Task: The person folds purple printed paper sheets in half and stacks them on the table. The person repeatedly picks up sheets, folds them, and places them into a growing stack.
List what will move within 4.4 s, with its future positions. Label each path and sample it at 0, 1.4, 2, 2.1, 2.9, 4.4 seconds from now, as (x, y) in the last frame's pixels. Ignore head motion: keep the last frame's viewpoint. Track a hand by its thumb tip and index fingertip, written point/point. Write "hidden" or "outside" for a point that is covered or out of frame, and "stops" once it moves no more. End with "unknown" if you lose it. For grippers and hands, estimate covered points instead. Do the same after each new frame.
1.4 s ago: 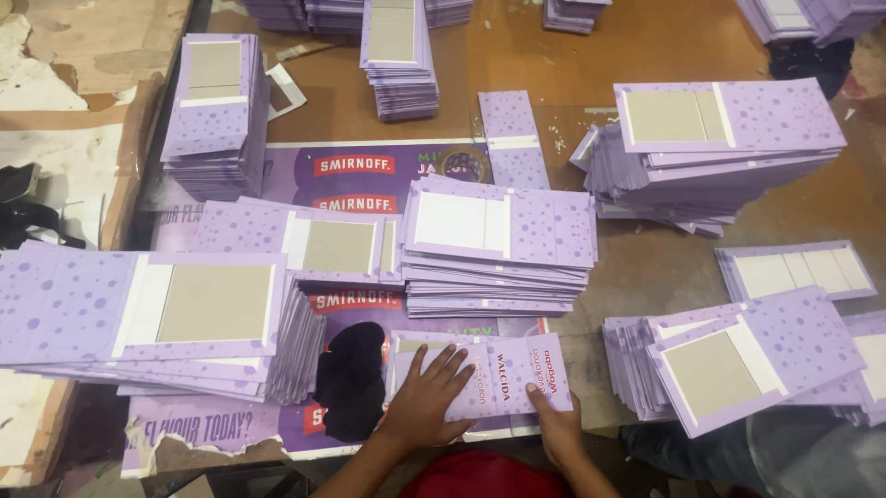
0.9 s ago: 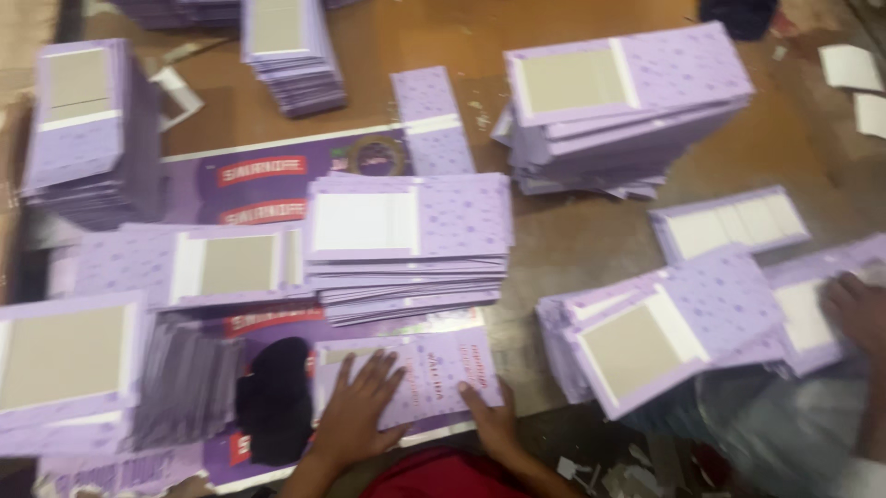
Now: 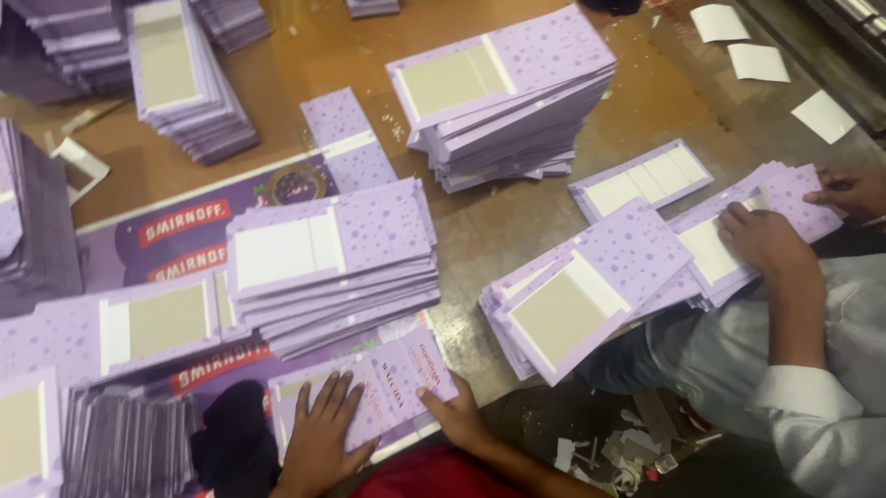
black cloth: (233, 440) (233, 440) (233, 440) (233, 440) (267, 404) (295, 402)
purple dotted sheet with white panel: (377, 390) (405, 355) (397, 358) (394, 371) (398, 379) (400, 367)
left hand: (374, 439)/(358, 383) (285, 397)/(280, 405) (278, 405)/(278, 409) (294, 407)/(293, 409) (292, 424)/(272, 400) (323, 389)/(311, 363)
right hand: (422, 391)/(421, 378) (500, 332)/(509, 324) (507, 330)/(488, 311) (462, 359)/(458, 324) (435, 370)/(441, 344) (436, 365)/(445, 345)

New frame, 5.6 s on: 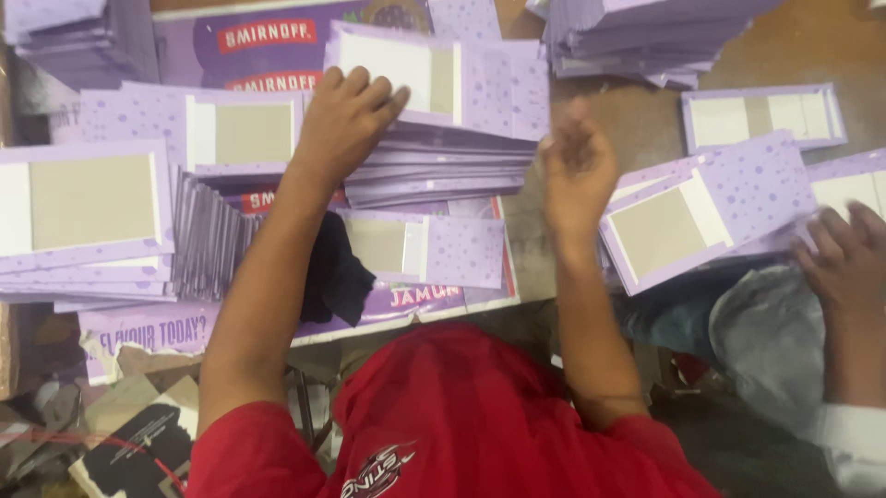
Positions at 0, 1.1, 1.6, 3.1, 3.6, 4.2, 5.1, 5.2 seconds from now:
black cloth: (332, 274) (332, 274) (332, 274) (332, 274) (332, 274) (332, 274) (339, 273) (314, 260)
purple dotted sheet with white panel: (438, 83) (449, 98) stops
purple dotted sheet with grey panel: (408, 249) (439, 251) (436, 258) (443, 257) (421, 251) (425, 263) (444, 250) (449, 256)
left hand: (389, 111)/(405, 87) (453, 293)/(463, 231) (461, 289)/(466, 231) (433, 303)/(433, 215) (416, 293)/(436, 265) (419, 309)/(437, 261) (335, 274)/(318, 234) (329, 286)/(314, 247)
right hand: (548, 138)/(568, 110) (494, 246)/(507, 235) (486, 243)/(500, 228) (512, 235)/(492, 238) (526, 226)/(503, 215) (470, 255)/(477, 232) (514, 269)/(515, 254) (514, 266)/(516, 249)

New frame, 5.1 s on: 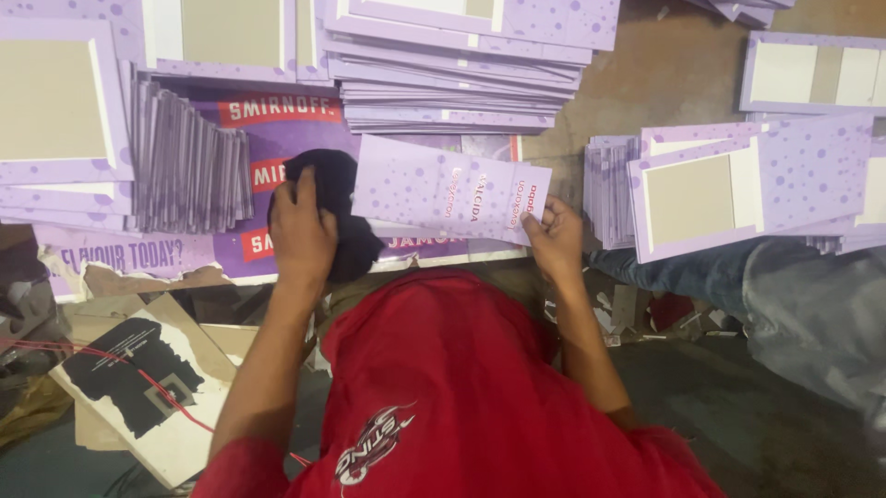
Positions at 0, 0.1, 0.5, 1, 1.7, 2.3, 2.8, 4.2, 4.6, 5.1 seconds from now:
black cloth: (332, 210) (304, 195) (508, 189) (451, 206) (459, 150) (453, 207) (299, 218) (289, 219) (290, 219) (276, 235)
purple dotted sheet with grey panel: (451, 191) (456, 198) (431, 183) (420, 194) (401, 224) (402, 205) (415, 219) outside outside (468, 29)
left hand: (328, 209)/(308, 162) (320, 225)/(304, 180) (546, 216)/(549, 176) (462, 196)/(452, 172) (432, 155)/(408, 132) (497, 211)/(508, 182) (310, 200)/(297, 175) (299, 201)/(279, 180) (302, 197)/(283, 176) (363, 224)/(343, 201)
right hand: (526, 218)/(528, 201) (526, 215)/(530, 196) (537, 219)/(530, 210) (503, 210)/(495, 194) (490, 219)/(484, 206) (494, 219)/(490, 208) (495, 233)/(490, 217) outside outside (471, 206)/(503, 184)

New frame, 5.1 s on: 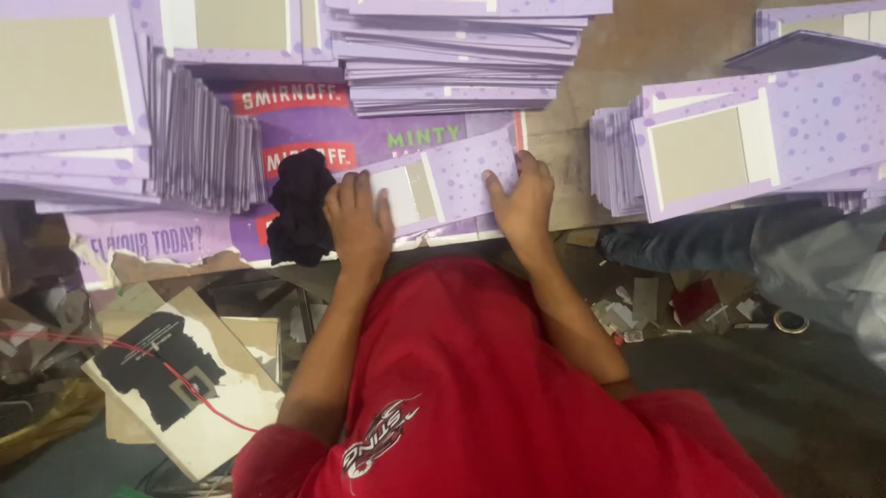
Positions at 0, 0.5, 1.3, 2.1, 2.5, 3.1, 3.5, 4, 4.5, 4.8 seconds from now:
purple dotted sheet with white panel: (432, 187) (434, 198) (438, 191) (445, 191) (442, 192) (440, 189) (434, 193) (412, 194) (444, 211) (428, 201)
left hand: (384, 195)/(364, 173) (435, 245)/(381, 171) (435, 239)/(379, 166) (439, 235)/(384, 164) (439, 237)/(384, 167) (437, 236)/(385, 165) (427, 247)/(388, 168) (421, 237)/(399, 190) (435, 274)/(431, 248) (322, 181)/(287, 154)
right hand: (488, 173)/(518, 151) (474, 189)/(516, 160) (465, 188)/(492, 138) (468, 189)/(496, 133) (467, 191)/(495, 127) (493, 166)/(468, 164) (501, 191)/(445, 172) (452, 176)/(424, 189) (528, 172)/(486, 175) (508, 184)/(498, 176)

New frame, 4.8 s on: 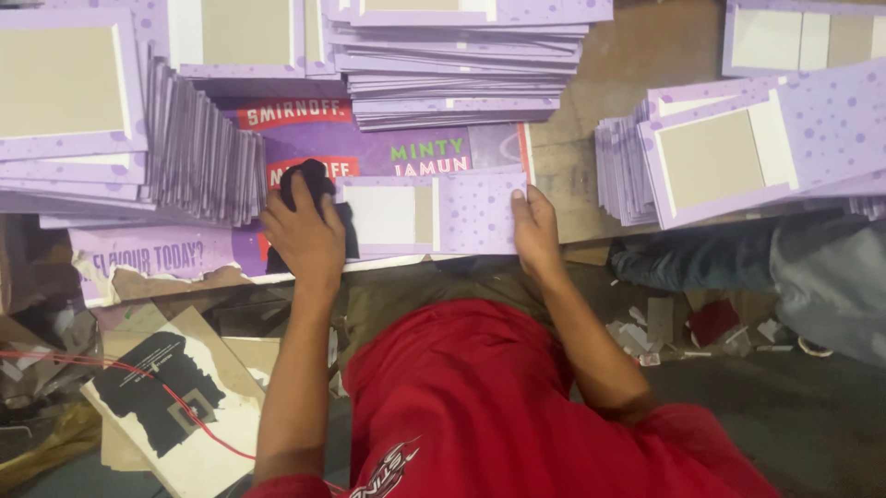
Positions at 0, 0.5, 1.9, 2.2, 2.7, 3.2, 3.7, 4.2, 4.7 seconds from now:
black cloth: (310, 210) (470, 215) (405, 230) (350, 274) (260, 224) stops
purple dotted sheet with white panel: (432, 214) (436, 210) (399, 188) (403, 197) (445, 195) (429, 226) (426, 237) (445, 260) (444, 272)
left hand: (325, 195)/(290, 169) (485, 206)/(478, 184) (449, 233)/(465, 214) (390, 289)/(405, 281) (398, 222)/(350, 153) (447, 212)/(431, 190) (413, 180)/(410, 173) (425, 259)/(430, 247) (434, 260)/(437, 246)
right hand: (511, 194)/(501, 188) (524, 192)/(509, 193) (485, 238)/(480, 220) (481, 238)/(478, 222) (535, 182)/(534, 169) (475, 223)/(465, 200) (495, 207)/(466, 184) (483, 261)/(474, 209) (462, 254)/(452, 217)

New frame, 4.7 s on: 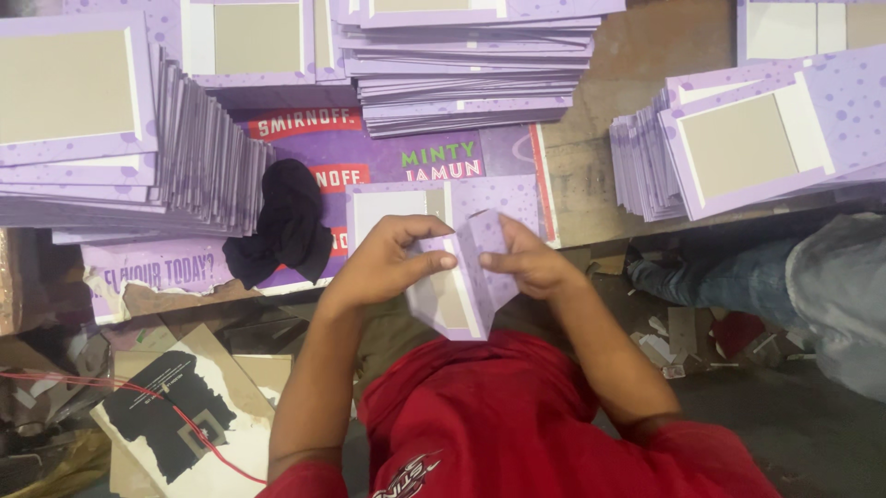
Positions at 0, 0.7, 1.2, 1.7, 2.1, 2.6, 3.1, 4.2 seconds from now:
purple dotted sheet with white panel: (464, 277) (439, 211) (436, 219) (437, 223) (453, 205) outside outside outside
left hand: (456, 263)/(458, 249) (432, 249)/(436, 239) (448, 202)/(429, 184) (434, 189)/(425, 172) (434, 194)/(409, 163) outside (483, 112)/(485, 48) (443, 195)/(444, 159)
right hand: (481, 259)/(470, 224) (504, 265)/(494, 262) (513, 194)/(525, 173) (446, 238)/(441, 178) (524, 197)/(527, 143) (615, 26)/outside (540, 163)/(576, 129) (508, 203)/(516, 181)

